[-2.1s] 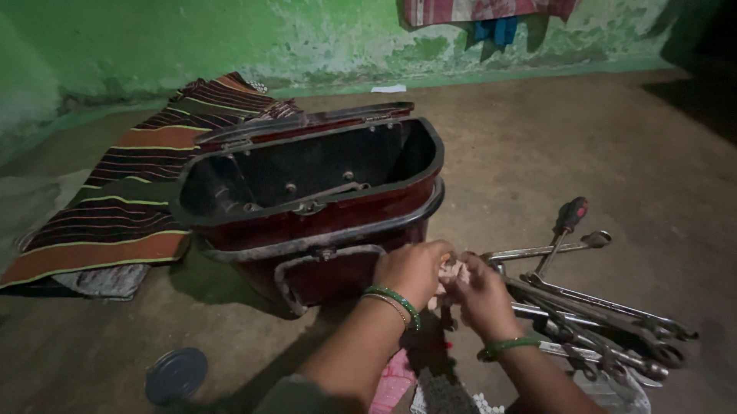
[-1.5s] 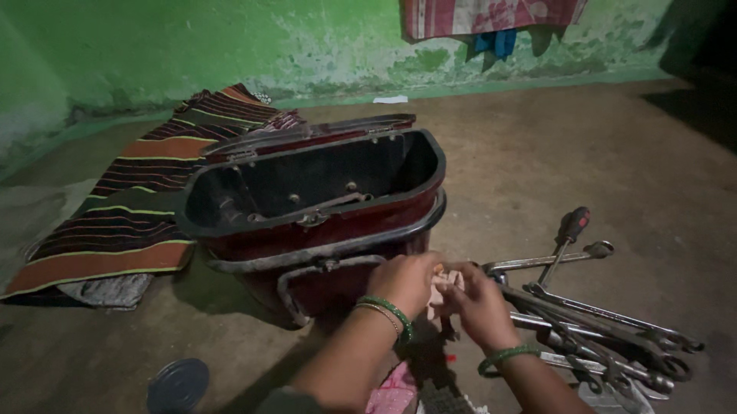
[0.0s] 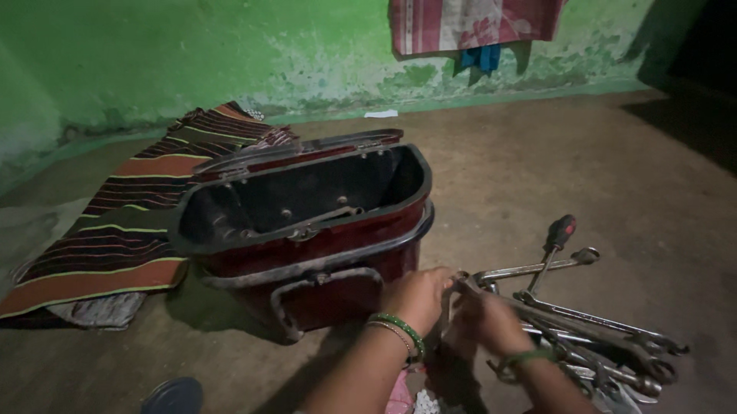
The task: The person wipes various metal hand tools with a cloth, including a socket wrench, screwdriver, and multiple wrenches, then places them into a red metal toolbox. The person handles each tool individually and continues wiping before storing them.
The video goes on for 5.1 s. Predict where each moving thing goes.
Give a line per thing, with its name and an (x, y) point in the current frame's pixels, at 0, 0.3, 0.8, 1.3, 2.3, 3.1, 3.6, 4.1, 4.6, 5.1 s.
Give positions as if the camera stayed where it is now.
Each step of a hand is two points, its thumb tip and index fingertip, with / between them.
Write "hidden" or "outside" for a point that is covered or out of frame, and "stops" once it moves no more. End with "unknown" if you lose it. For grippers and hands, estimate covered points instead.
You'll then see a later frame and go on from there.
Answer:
small pale pink rag: (459, 308) (449, 272) (450, 284) (462, 282) (468, 308) (459, 306) (454, 305) (453, 290) (446, 334) (468, 298)
steel open-ended wrench: (449, 301) hidden hidden hidden (456, 300) (450, 307) (440, 300) (434, 292) (431, 332) (431, 322)
left hand: (443, 280)/(451, 281) (448, 275)/(456, 277) (443, 295)/(450, 285) (448, 295)/(452, 284) (452, 300)/(459, 294) (440, 302)/(446, 300) (443, 311)/(441, 306) (438, 291)/(431, 283) (411, 320)/(411, 323) (406, 338)/(401, 337)
right hand: (461, 314)/(461, 312) (460, 280)/(449, 259) (460, 283)/(455, 271) (462, 283)/(456, 268) (464, 294)/(457, 280) (458, 296)/(448, 268) (463, 309)/(446, 283) (453, 303)/(443, 273) (449, 341)/(440, 329) (469, 300)/(462, 284)

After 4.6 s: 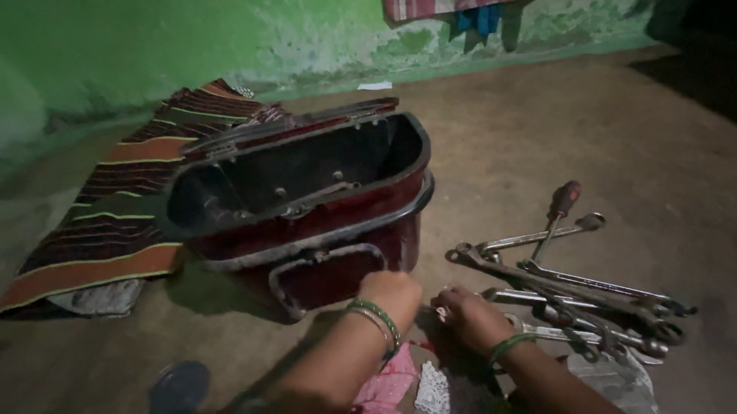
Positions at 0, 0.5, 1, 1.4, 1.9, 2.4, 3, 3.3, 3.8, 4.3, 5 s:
small pale pink rag: (443, 309) (465, 272) (494, 256) (557, 254) (534, 266) (512, 278) hidden hidden hidden (504, 246) (498, 266)
steel open-ended wrench: (427, 308) (427, 298) (469, 294) (484, 279) (481, 289) (443, 269) (463, 258) (471, 265) (463, 255) (479, 262) (452, 248)
left hand: (406, 298)/(406, 300) (402, 315)/(397, 315) (451, 304)/(451, 320) (447, 293)/(445, 297) (458, 292)/(462, 289) (428, 293)/(430, 290) (458, 262)/(461, 263) (432, 249)/(437, 250) (421, 250)/(431, 238) (443, 257)/(450, 241) (473, 251)/(478, 246)
right hand: (446, 316)/(437, 305) (466, 274)/(459, 258) (491, 244)/(501, 248) (590, 220)/(568, 231) (516, 228)/(512, 252) (556, 237)/(506, 247) (470, 232)/(473, 250) (495, 231)/(496, 244) (490, 231)/(493, 234) (512, 229)/(512, 245) (523, 235)/(505, 246)

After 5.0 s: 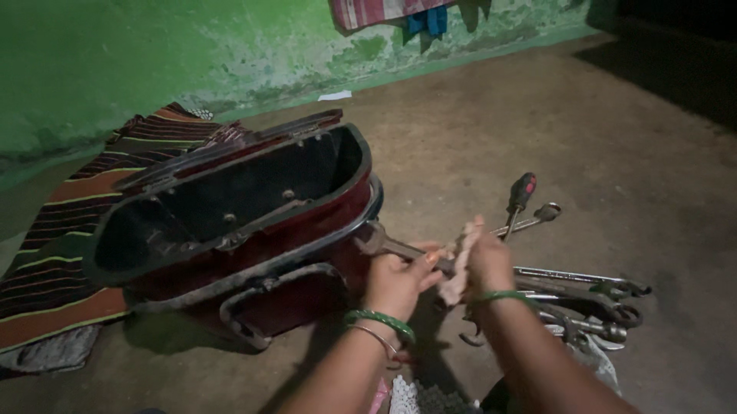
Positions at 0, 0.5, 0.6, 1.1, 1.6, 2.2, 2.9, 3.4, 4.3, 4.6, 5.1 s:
small pale pink rag: (461, 262) (466, 226) (477, 233) (515, 231) hidden hidden hidden hidden (283, 203) (311, 155) (583, 204)
steel open-ended wrench: (409, 252) (447, 271) (454, 272) (474, 264) (416, 265) (430, 271) (282, 222) (233, 234) (237, 236) (251, 227) hidden
left hand: (429, 253)/(434, 246) (448, 281)/(453, 279) (451, 290)/(454, 292) (447, 283)/(450, 299) (422, 270)/(432, 270) (430, 286)/(437, 284) (249, 233)/(260, 220) (211, 243)/(218, 245) (196, 238)/(192, 240) (159, 208)/(162, 218) (399, 222)/(396, 210)
right hand: (481, 228)/(465, 241) (443, 216)/(458, 215) (458, 220)/(470, 238) (548, 200)/(522, 217) (417, 235)/(416, 238) (439, 217)/(442, 241) (353, 228)/(328, 213) (263, 236)/(267, 236) (277, 201)/(281, 192) (312, 161)/(317, 125) (575, 214)/(585, 194)

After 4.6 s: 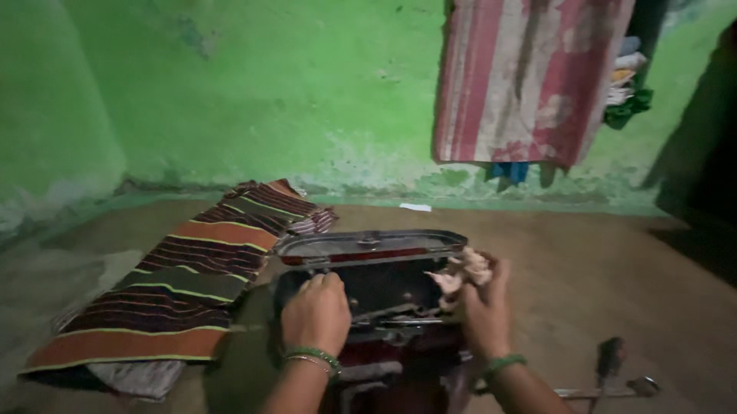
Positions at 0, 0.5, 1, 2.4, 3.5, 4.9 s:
small pale pink rag: (463, 276) (693, 388) outside (588, 363) (569, 373) hidden
screwdriver with black and red handle: (603, 377) (603, 377) (603, 377) (570, 412) outside outside
left hand: (341, 284)/(334, 292) (531, 355)/(525, 343) outside (573, 343)/(562, 344) (561, 377)/(559, 369) (566, 383)/(560, 341)
right hand: (465, 281)/(473, 255) (686, 395)/(693, 378) (721, 394)/(712, 394) (596, 384)/(588, 338) (556, 394)/(559, 355) outside/(541, 388)

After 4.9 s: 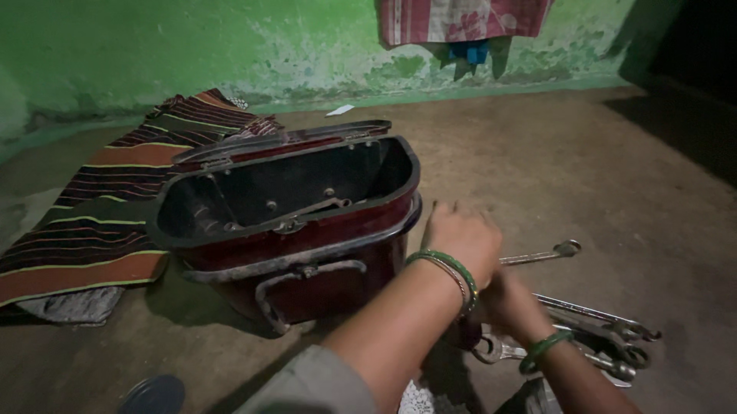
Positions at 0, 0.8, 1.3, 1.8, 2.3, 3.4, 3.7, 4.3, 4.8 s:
small pale pink rag: hidden (484, 280) (511, 357) (493, 291) (499, 303) (446, 239) (308, 183) (274, 191) (299, 146)
screwdriver with black and red handle: (473, 316) (477, 323) (488, 317) (461, 295) (463, 257) (427, 218) (282, 158) (246, 184) (252, 190)
left hand: (479, 265)/(478, 227) (476, 270)/(472, 256) (491, 265)/(488, 258) (437, 244)/(442, 240) (423, 158)/(431, 171) (373, 95)/(393, 147) (285, 129)/(293, 156) (269, 171)/(272, 192) (259, 172)/(268, 184)
right hand: (469, 300)/(470, 274) (474, 288)/(468, 272) (476, 317)/(479, 304) (478, 292)/(476, 277) (472, 299)/(462, 289) (421, 254)/(428, 242) (320, 189)/(326, 172) (282, 192)/(285, 179) (295, 153)/(309, 148)

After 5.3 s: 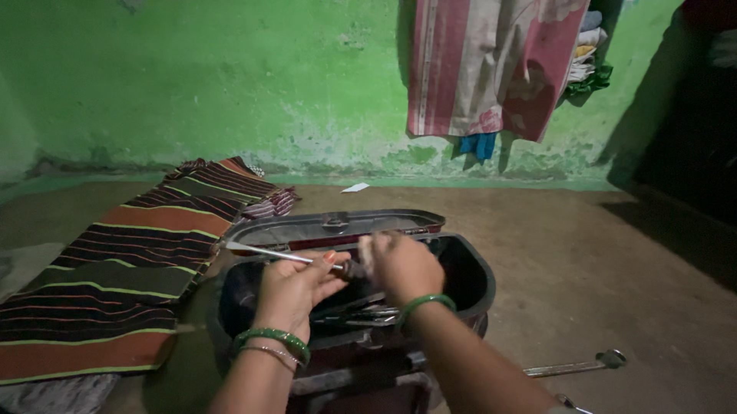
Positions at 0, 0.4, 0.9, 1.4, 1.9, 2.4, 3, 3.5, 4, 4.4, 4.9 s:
small pale pink rag: (366, 253) (345, 248) (361, 235) (381, 241) (396, 246) (367, 271) (413, 249) (419, 246) (453, 241) (341, 257) hidden
screwdriver with black and red handle: (319, 263) (305, 257) (307, 257) (314, 259) (322, 255) (306, 228) (381, 256) (379, 256) (364, 254) (402, 241) (392, 238)
left hand: (330, 254)/(337, 260) (310, 249)/(320, 243) (324, 250)/(333, 250) (337, 258)/(343, 252) (332, 251)/(344, 250) (338, 255)/(320, 225) (364, 287)/(359, 263) (356, 287)/(361, 266) (343, 281)/(344, 261) (340, 282)/(349, 261) (338, 272)/(336, 243)
right hand: (377, 235)/(386, 248) (347, 240)/(357, 244) (364, 233)/(369, 228) (357, 243)/(362, 241) (411, 226)/(408, 235) (372, 238)/(374, 238) (418, 209)/(419, 224) (408, 212)/(412, 227) (478, 208)/(463, 217) (350, 264)/(346, 242) (357, 263)/(342, 233)

